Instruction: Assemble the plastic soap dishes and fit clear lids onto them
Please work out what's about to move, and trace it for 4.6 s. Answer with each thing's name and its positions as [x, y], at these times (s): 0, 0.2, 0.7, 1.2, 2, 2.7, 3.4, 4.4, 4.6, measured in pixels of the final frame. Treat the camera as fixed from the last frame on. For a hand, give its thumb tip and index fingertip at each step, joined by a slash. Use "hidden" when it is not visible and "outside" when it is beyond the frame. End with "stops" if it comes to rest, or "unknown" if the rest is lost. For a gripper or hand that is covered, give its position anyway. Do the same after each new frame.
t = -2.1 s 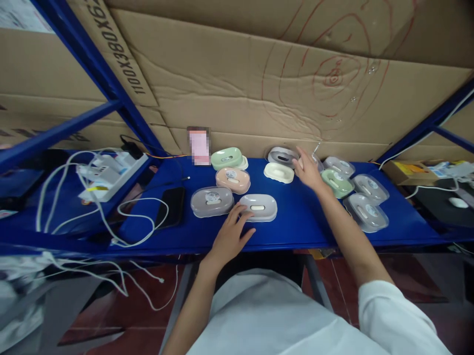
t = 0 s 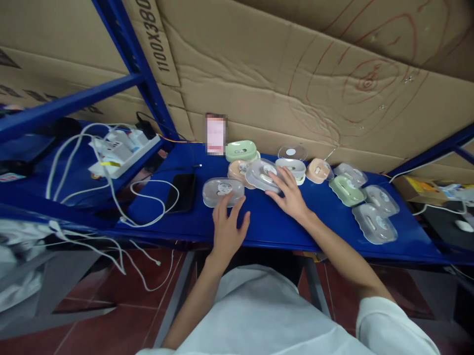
lilac slotted soap dish insert: [263, 176] [247, 166] [241, 169] [231, 165] stops
cream soap dish base: [263, 179] [247, 169] [241, 172] [230, 168] hidden hidden hidden hidden hidden
clear lid with sticker: [263, 174] [247, 164] [241, 167] [231, 163] stops
lilac slotted soap dish insert: [293, 168] [293, 168] [293, 168] [293, 168] [293, 168] [299, 189] [276, 214] [265, 213] [265, 211]
cream soap dish base: [298, 178] [298, 178] [298, 178] [298, 178] [298, 178] [300, 193] [278, 219] [266, 216] [266, 214]
green slotted soap dish insert: [241, 151] [241, 151] [241, 151] [243, 148] [272, 192] [266, 200] [268, 186] stops
left hand: [247, 212]/[245, 197] [238, 209]/[234, 195] [233, 209]/[233, 197] [232, 210]/[234, 198] [254, 218]/[261, 202] [260, 217]/[262, 208] [269, 232]/[277, 223] [262, 227]/[266, 221] [262, 226]/[266, 220]
right hand: [268, 193]/[269, 173] [250, 177]/[247, 159] [247, 182]/[252, 156] [250, 164]/[248, 148] [284, 205]/[279, 199] [300, 201]/[299, 193] [284, 236]/[275, 222] [297, 163]/[301, 144] [298, 164]/[297, 154]

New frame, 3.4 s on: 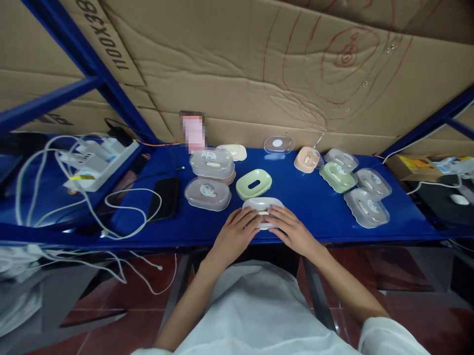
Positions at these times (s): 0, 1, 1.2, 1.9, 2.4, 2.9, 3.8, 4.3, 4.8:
lilac slotted soap dish insert: [263, 210] [253, 210] [252, 208] [253, 211] [252, 209] [254, 212] [261, 170] [256, 162] [256, 162]
cream soap dish base: [263, 215] [252, 213] [251, 210] [252, 212] [253, 216] [254, 219] [261, 172] [257, 164] hidden
clear lid with sticker: [278, 144] [277, 145] [278, 149] [288, 177] [252, 206] [254, 209] [261, 168] [256, 160] [256, 160]
green slotted soap dish insert: [254, 184] [254, 184] [254, 184] [254, 184] [254, 184] [254, 184] [290, 175] [284, 179] [263, 181]
peach slotted soap dish insert: [307, 160] [307, 160] [307, 160] [307, 160] [307, 160] [307, 160] [307, 160] [307, 162] [291, 178]
left hand: [257, 229]/[264, 219] [249, 225]/[253, 218] [249, 224]/[253, 217] [246, 225]/[248, 215] [246, 222]/[241, 201] [246, 225]/[242, 205] [259, 178]/[257, 163] [278, 212]/[288, 197] [257, 196]/[259, 187]
right hand: [272, 231]/[262, 218] [284, 154]/[286, 133] [284, 155]/[283, 144] [286, 186]/[286, 174] [254, 226]/[248, 207] [271, 209]/[261, 194] [279, 186]/[285, 179] [293, 168]/[298, 164] [283, 192]/[285, 179]

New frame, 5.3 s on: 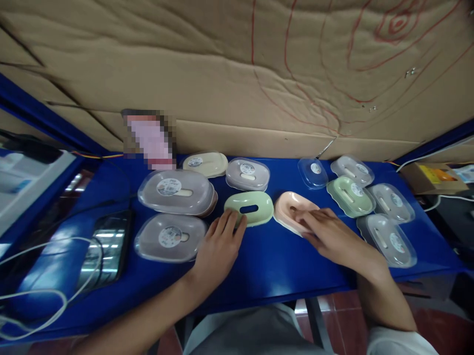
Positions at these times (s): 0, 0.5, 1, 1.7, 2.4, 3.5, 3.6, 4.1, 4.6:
green slotted soap dish insert: [249, 208] [256, 208] [259, 210] [257, 231] [264, 232] [273, 239] [273, 239] [279, 236] [282, 236]
peach slotted soap dish insert: [296, 212] [305, 209] [294, 184] [290, 196] [290, 196] [281, 202] [281, 201] [285, 193] [285, 193]
cream soap dish base: [295, 223] [301, 224] [304, 222] [304, 222] [304, 222] [304, 222] [304, 222] [304, 222] [290, 266]
left hand: [231, 234]/[248, 219] [236, 237]/[259, 215] [246, 238]/[262, 220] [248, 251]/[256, 244] [255, 252]/[260, 244] [256, 260]/[264, 249] [258, 264]/[269, 251] [203, 238]/[214, 225] [261, 272]/[271, 252]
right hand: [306, 231]/[293, 222] [302, 220]/[296, 201] [302, 191]/[296, 178] [311, 187]/[305, 182] [307, 210]/[311, 215] [294, 221]/[288, 221] [293, 221]/[287, 220] [290, 226]/[279, 211] [289, 280]/[283, 245]

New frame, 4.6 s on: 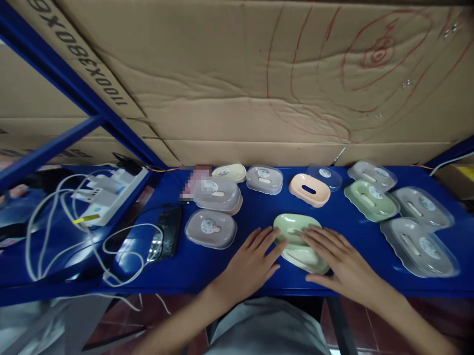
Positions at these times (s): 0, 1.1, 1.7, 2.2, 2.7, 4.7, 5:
green slotted soap dish insert: [298, 232] [272, 227] [270, 227] [268, 221] [266, 218] [303, 185] [303, 185]
peach slotted soap dish insert: [310, 189] [310, 189] [310, 189] [310, 189] [310, 189] [325, 171] [288, 201]
cream soap dish base: [305, 256] [271, 232] [268, 227] [266, 222] hidden hidden hidden
clear lid with sticker: [324, 177] [324, 177] [317, 176] [267, 214] [266, 215] [303, 182] [303, 182]
cream soap dish base: [230, 174] [230, 174] [230, 174] [230, 174] [230, 174] [226, 162] [245, 203]
clear lid with sticker: [227, 172] [227, 172] [227, 172] [227, 172] [227, 172] [224, 165] [239, 209]
left hand: [278, 259]/[288, 243] [264, 246]/[271, 235] [264, 245]/[269, 236] [252, 239]/[262, 230] [253, 234]/[261, 224] [228, 162]/[226, 150] [242, 214]/[244, 184]
right hand: [305, 272]/[298, 238] [307, 205]/[296, 196] [317, 183]/[319, 171] [285, 234]/[273, 216] [275, 236]/[264, 216] [328, 184]/[324, 174] [299, 221]/[286, 213]

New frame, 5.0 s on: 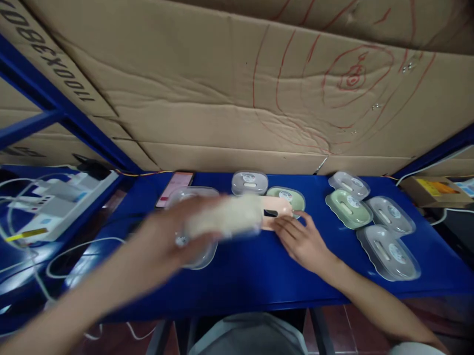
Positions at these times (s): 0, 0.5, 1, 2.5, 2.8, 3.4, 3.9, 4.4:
peach slotted soap dish insert: [272, 213] [276, 224] [275, 219] [261, 241] [259, 244] [252, 242] [250, 255] [251, 267]
cream soap dish base: [226, 217] [253, 265] [261, 257] [262, 247] [261, 246] hidden hidden hidden
clear lid with sticker: [221, 222] [248, 268] [240, 237] [251, 229] [259, 236] stops
left hand: [222, 229]/[226, 196] [252, 277]/[254, 251] [243, 260]/[232, 229] [252, 263]/[256, 252] [254, 259]/[259, 242] [251, 255]/[258, 240] [252, 255]/[256, 242] [253, 255]/[258, 246]
right hand: [283, 232]/[270, 224] [281, 246]/[273, 238] [284, 236]/[273, 228] [275, 248]/[265, 223] [273, 265]/[265, 233] [268, 261]/[256, 242] [268, 260]/[258, 247] [268, 258]/[261, 247]

